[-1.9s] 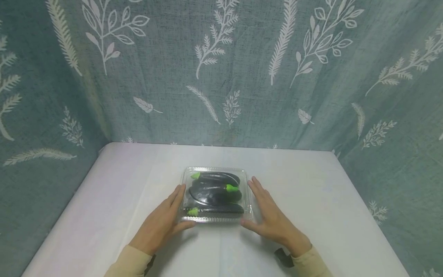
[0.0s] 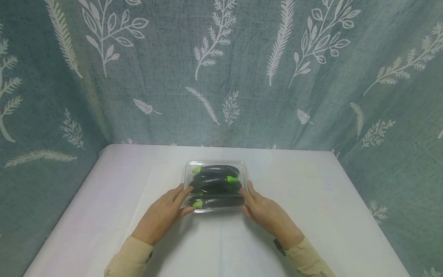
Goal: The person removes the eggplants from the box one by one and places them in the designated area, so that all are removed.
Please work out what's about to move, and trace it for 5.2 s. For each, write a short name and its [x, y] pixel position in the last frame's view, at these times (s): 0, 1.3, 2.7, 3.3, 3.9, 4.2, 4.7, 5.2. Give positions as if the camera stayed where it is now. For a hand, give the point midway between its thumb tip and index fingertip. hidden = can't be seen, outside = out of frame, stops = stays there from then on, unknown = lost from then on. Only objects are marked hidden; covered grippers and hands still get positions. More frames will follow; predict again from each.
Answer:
clear plastic clamshell box: [216, 188] [215, 186] [215, 173] stops
left hand: [188, 197] [178, 188] [182, 151] [185, 147] [183, 148] [178, 150] [169, 164] [174, 176]
right hand: [238, 195] [244, 188] [242, 150] [242, 149] [241, 150] [246, 152] [256, 156] [256, 152]

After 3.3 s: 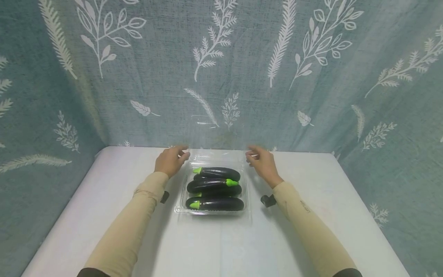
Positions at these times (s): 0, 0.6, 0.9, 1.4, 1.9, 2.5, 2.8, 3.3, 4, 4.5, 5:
left hand: [184, 150] [182, 150] [177, 153] [167, 167] [172, 180] [183, 193] stops
right hand: [242, 151] [241, 152] [246, 154] [256, 158] [257, 154] [233, 160] [223, 164] [215, 168] [215, 171] [215, 172] [216, 168]

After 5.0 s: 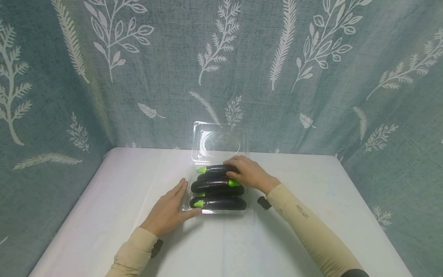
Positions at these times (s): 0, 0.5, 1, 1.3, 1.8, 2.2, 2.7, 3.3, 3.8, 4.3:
dark eggplant with green stem: [220, 169] [227, 164] [244, 164] [254, 166] [269, 169] [277, 174] [278, 177] stops
right hand: [219, 168] [226, 163] [244, 164] [253, 165] [268, 168] [275, 173] [275, 174] [274, 174] [274, 173] [269, 169]

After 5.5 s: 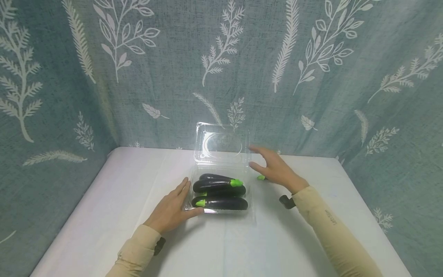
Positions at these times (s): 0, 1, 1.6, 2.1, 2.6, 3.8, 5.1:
dark eggplant with green stem: [217, 185] [217, 185] [217, 185] [216, 185] [216, 184] [219, 180] [256, 167]
right hand: [243, 155] [212, 175] [204, 181] [203, 184] [204, 184] [208, 179] [245, 168]

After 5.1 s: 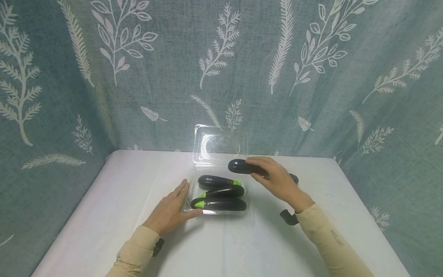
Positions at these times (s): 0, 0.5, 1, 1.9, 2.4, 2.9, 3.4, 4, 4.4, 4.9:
dark eggplant with green stem: [254, 168] [272, 169] [277, 177] [280, 186] [279, 187] [280, 186] [286, 189] stops
right hand: [243, 169] [259, 167] [267, 174] [269, 185] [271, 186] [270, 182] [259, 177] [237, 184] [226, 190] [220, 197]

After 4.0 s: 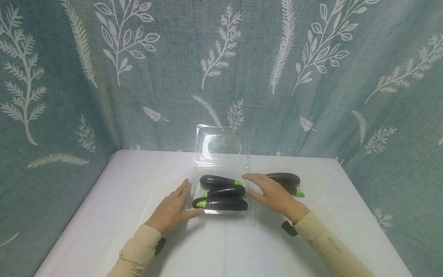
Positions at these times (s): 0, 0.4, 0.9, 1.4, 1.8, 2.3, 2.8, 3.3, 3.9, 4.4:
dark eggplant with green stem: [222, 204] [222, 204] [222, 204] [223, 204] [223, 204] [223, 203] [225, 196] [232, 190] [248, 183] [264, 182]
right hand: [239, 184] [228, 190] [221, 196] [221, 200] [220, 201] [220, 200] [224, 194] [232, 188] [245, 184] [261, 183]

